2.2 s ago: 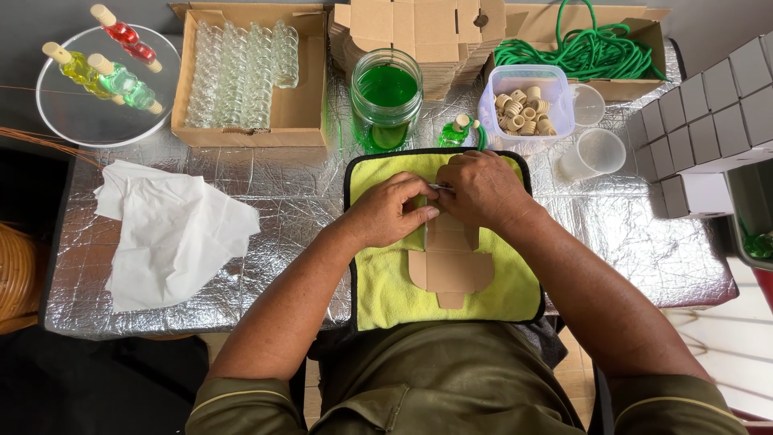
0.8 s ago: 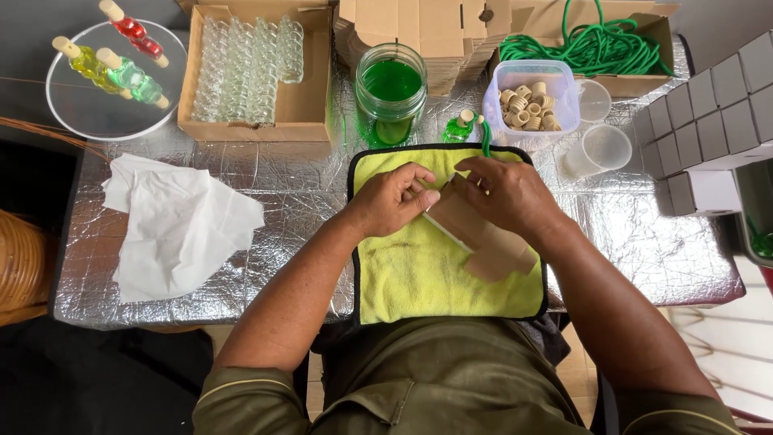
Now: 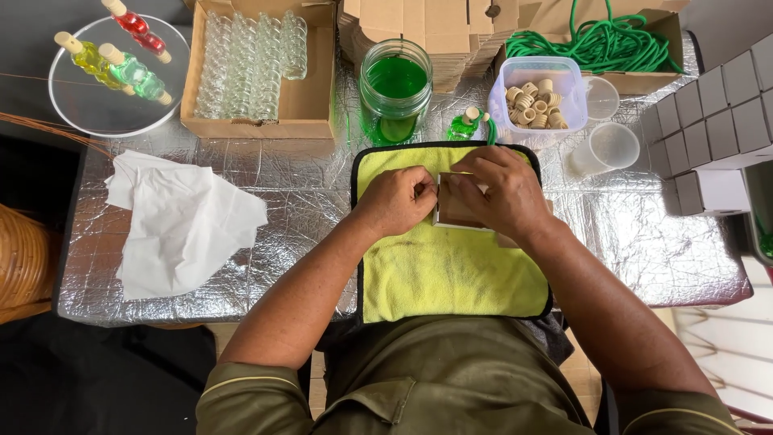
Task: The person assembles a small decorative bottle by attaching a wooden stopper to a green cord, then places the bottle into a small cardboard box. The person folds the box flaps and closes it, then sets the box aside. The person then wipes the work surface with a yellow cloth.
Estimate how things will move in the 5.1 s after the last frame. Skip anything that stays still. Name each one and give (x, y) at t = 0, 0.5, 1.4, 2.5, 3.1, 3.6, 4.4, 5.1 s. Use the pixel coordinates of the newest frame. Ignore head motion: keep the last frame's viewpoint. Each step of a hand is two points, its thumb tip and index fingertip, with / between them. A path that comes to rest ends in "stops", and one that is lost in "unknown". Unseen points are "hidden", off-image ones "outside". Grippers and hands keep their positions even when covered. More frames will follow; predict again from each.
small folding cardboard box: (463, 205) (462, 203) (462, 201) (487, 230) (481, 230) (471, 228) (456, 203) (459, 204)
left hand: (437, 192)/(430, 195) (432, 194)/(429, 196) (433, 192)/(429, 194) (431, 172)/(425, 186) (441, 194)/(429, 184) (457, 215)/(436, 198) (448, 182)/(453, 171) (473, 191)/(463, 194)
right hand: (459, 178)/(453, 169) (447, 188)/(444, 189) (445, 186)/(444, 187) (470, 185)/(462, 174) (494, 192)/(487, 174) (492, 191)/(486, 172) (495, 219)/(484, 201) (486, 189)/(481, 188)

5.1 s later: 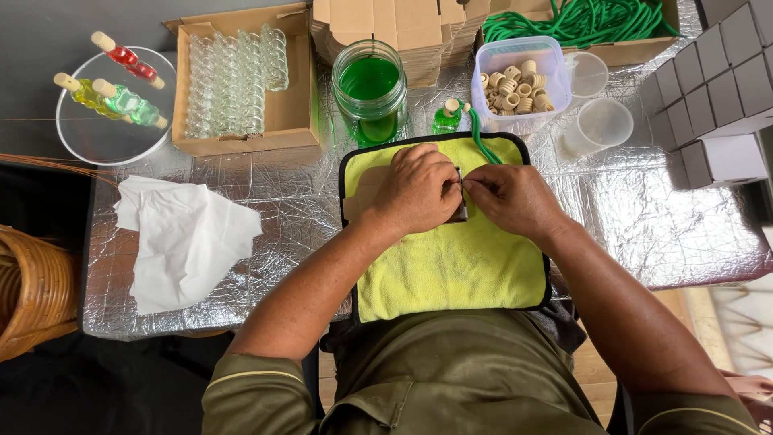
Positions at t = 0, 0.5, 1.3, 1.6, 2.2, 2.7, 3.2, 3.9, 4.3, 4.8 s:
left hand: (457, 185)/(449, 189) (453, 188)/(450, 189) (455, 229)/(446, 184) (439, 239)/(436, 193) (423, 235)/(407, 193) (432, 236)/(423, 203) (445, 247)/(427, 185) (446, 246)/(428, 193) (444, 247)/(428, 196) (470, 241)/(451, 178)
right hand: (469, 182)/(464, 181) (470, 182)/(465, 185) (474, 192)/(455, 177) (480, 203)/(477, 201) (470, 237)/(471, 195) (465, 232)/(468, 193) (473, 220)/(479, 179) (471, 209)/(471, 171) (471, 206)/(465, 164) (472, 213)/(466, 168)

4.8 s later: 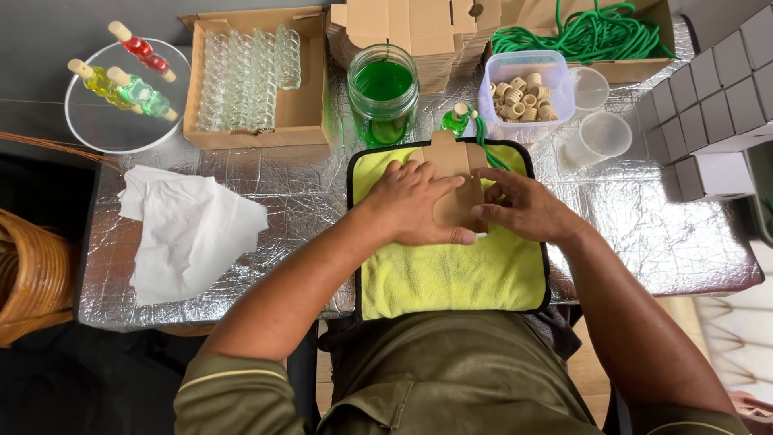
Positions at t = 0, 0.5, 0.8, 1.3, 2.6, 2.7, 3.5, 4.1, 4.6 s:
small folding cardboard box: (457, 196) (458, 197) (454, 196) (452, 199) (453, 195) (452, 194) (447, 183) stops
small green bottle with wooden stopper and cord: (455, 121) (455, 121) (455, 121) (455, 121) (453, 122) (452, 121) (512, 192) stops
left hand: (477, 241)/(457, 181) (480, 239)/(462, 184) (452, 265)/(442, 180) (434, 250)/(435, 197) (441, 249)/(437, 195) (440, 250)/(436, 195) (431, 234)/(433, 173) stops
right hand: (476, 216)/(472, 172) (476, 217)/(470, 172) (478, 214)/(474, 172) (475, 213)/(466, 186) (459, 122)/(453, 96) (459, 120)/(451, 101) (527, 204)/(511, 181) (489, 208)/(500, 167) (499, 207)/(510, 163)

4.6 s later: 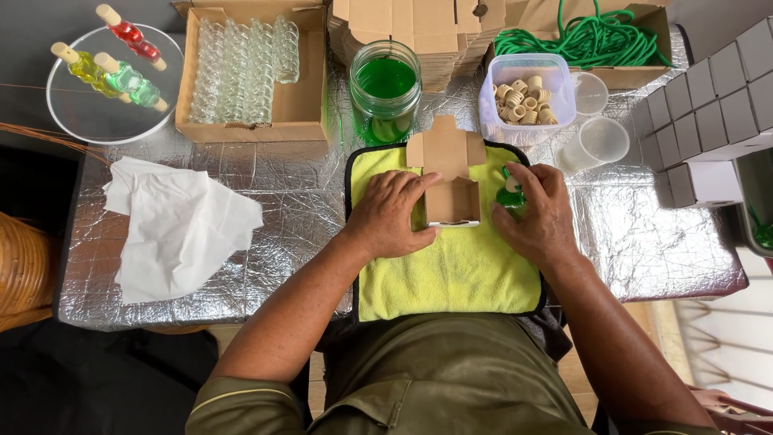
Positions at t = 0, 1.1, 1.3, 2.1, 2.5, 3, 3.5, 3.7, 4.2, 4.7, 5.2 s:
small green bottle with wooden stopper and cord: (511, 197) (461, 194) (455, 198) (454, 206) (452, 205) (452, 205) (451, 205) (450, 205) (450, 204) (452, 210) (452, 210)
left hand: (430, 233)/(436, 174) (434, 232)/(435, 174) (432, 233)/(433, 176) (448, 244)/(443, 212) (448, 243)/(442, 210) (448, 242)/(441, 210) (445, 235)/(438, 203) (443, 225)/(436, 206) (445, 231)/(434, 220) (448, 233)/(432, 168) (446, 239)/(440, 185)
right hand: (498, 208)/(511, 164) (464, 215)/(446, 179) (455, 217)/(437, 188) (488, 199)/(472, 165) (508, 218)/(497, 188) (505, 225)/(474, 211) (469, 209)/(468, 202) (459, 212)/(453, 198) (461, 228)/(462, 215) (457, 245)/(465, 172) (457, 241)/(457, 184)

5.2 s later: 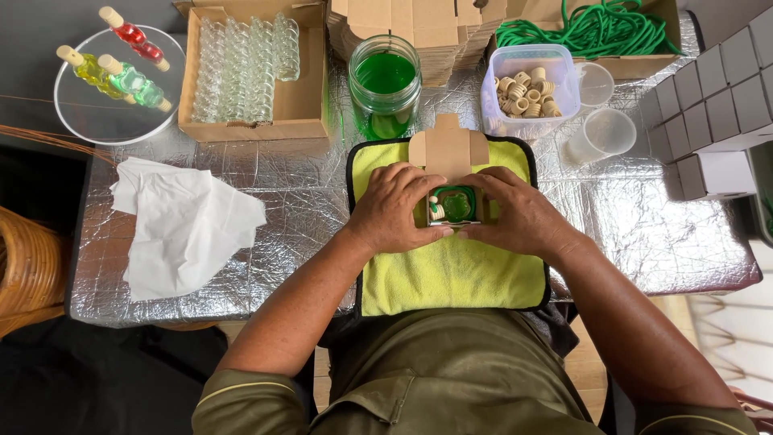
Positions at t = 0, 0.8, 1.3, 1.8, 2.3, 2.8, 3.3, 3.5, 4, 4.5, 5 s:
small folding cardboard box: (452, 180) (452, 178) (453, 177) (458, 177) (455, 179) (452, 181) (452, 180) (452, 179) (454, 179) (454, 188) (462, 194)
left hand: (449, 234)/(442, 180) (444, 225)/(439, 170) (412, 167)/(404, 149) (450, 167)/(435, 146) (442, 179)/(426, 150) (444, 179)/(426, 153) (429, 166)/(428, 155) (434, 168)/(429, 157) (424, 140)/(423, 127) (434, 168)/(432, 159) (443, 180)/(444, 153)
right hand: (459, 236)/(459, 179) (459, 234)/(448, 187) (458, 231)/(449, 179) (457, 232)/(449, 173) (487, 184)/(492, 155) (472, 181)/(474, 152) (479, 179)/(476, 155) (481, 180)/(476, 157) (483, 181)/(483, 148) (487, 189)/(485, 158) (493, 182)/(504, 137)

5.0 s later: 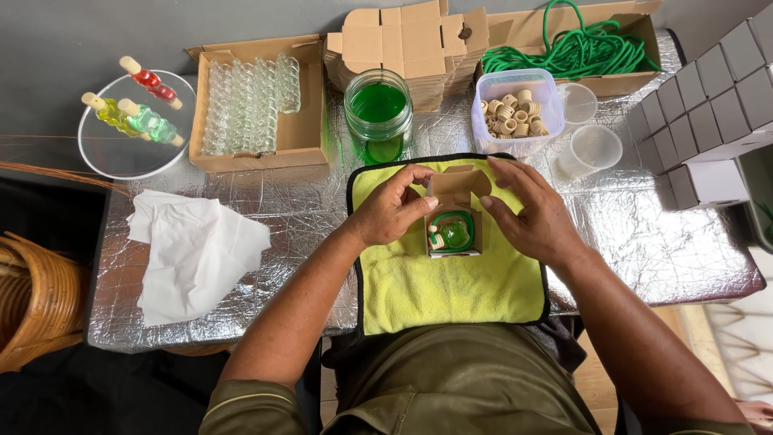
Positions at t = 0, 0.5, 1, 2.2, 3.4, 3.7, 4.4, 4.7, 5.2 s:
small folding cardboard box: (454, 214) (452, 218) (453, 218) (448, 215) (450, 210) (449, 210) (452, 212) (453, 211) (456, 197)
small green bottle with wooden stopper and cord: (453, 233) (452, 234) (453, 235) (449, 236) (446, 230) (446, 230) (448, 225) (451, 223) (457, 207)
left hand: (435, 201)/(435, 176) (437, 200)/(438, 178) (442, 202)/(439, 177) (431, 195)/(438, 167) (428, 192)/(440, 167) (430, 191)/(440, 164) (438, 236)/(442, 181) (437, 251)/(436, 185) (442, 230)/(436, 173)
right hand: (483, 201)/(489, 159) (457, 199)/(449, 176) (469, 186)/(459, 178) (452, 249)/(467, 201) (450, 251)/(435, 201) (449, 255)/(439, 206) (450, 246)/(444, 199) (451, 245)/(456, 204) (486, 185)/(489, 176)

